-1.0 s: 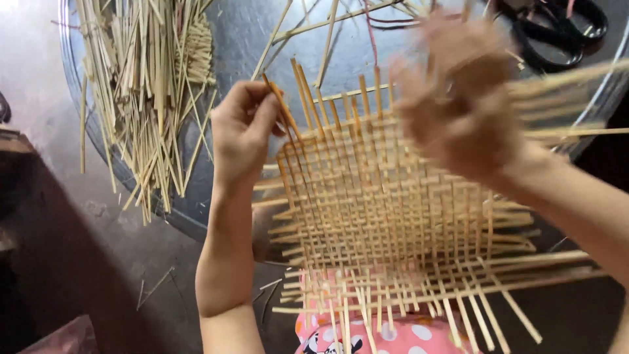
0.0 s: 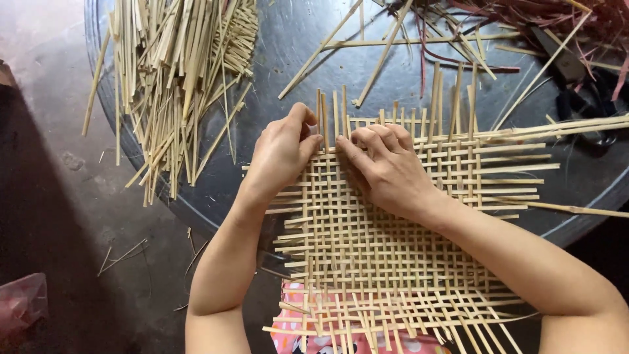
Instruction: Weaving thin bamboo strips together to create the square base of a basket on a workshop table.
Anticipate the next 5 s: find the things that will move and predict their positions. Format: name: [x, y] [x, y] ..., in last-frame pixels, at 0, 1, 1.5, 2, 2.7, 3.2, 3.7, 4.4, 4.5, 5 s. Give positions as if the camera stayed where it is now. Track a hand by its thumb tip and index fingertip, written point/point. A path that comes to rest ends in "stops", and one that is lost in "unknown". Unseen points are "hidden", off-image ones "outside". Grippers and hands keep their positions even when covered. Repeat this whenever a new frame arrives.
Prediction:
left hand: [320, 143]/[314, 126] [321, 144]/[327, 141] [316, 118]/[314, 106] [315, 140]/[314, 126] [325, 148]/[326, 150] [322, 147]/[326, 144] [319, 151]/[318, 144] [317, 146]/[317, 144] [317, 146]/[317, 144] [322, 138]/[317, 139]
right hand: [346, 165]/[339, 139] [343, 165]/[333, 147] [342, 170]/[324, 147] [341, 169]/[323, 146] [349, 153]/[342, 147] [357, 149]/[340, 137] [351, 148]/[340, 140] [347, 152]/[341, 143] stops

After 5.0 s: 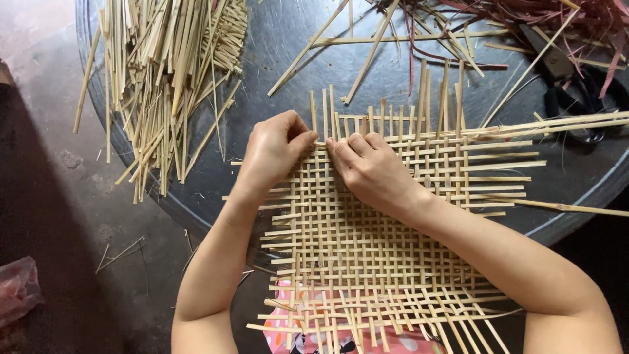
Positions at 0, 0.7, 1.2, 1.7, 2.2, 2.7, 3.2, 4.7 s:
woven bamboo lattice mat: [381, 222] [386, 223] [385, 222] [384, 226] [381, 224] [380, 225] [377, 223] [404, 223]
left hand: [314, 139]/[309, 140] [322, 144]/[308, 134] [307, 139]/[306, 139] [292, 174]/[313, 153] [294, 172]/[308, 149] [303, 154]/[310, 151] [315, 142]/[304, 107] [326, 139]/[322, 139]
right hand: [336, 153]/[332, 145] [341, 158]/[342, 150] [339, 160]/[340, 152] [342, 157]/[331, 146] [341, 153]/[324, 141] [343, 152]/[327, 143] [342, 151]/[322, 144] [333, 91]/[320, 85]

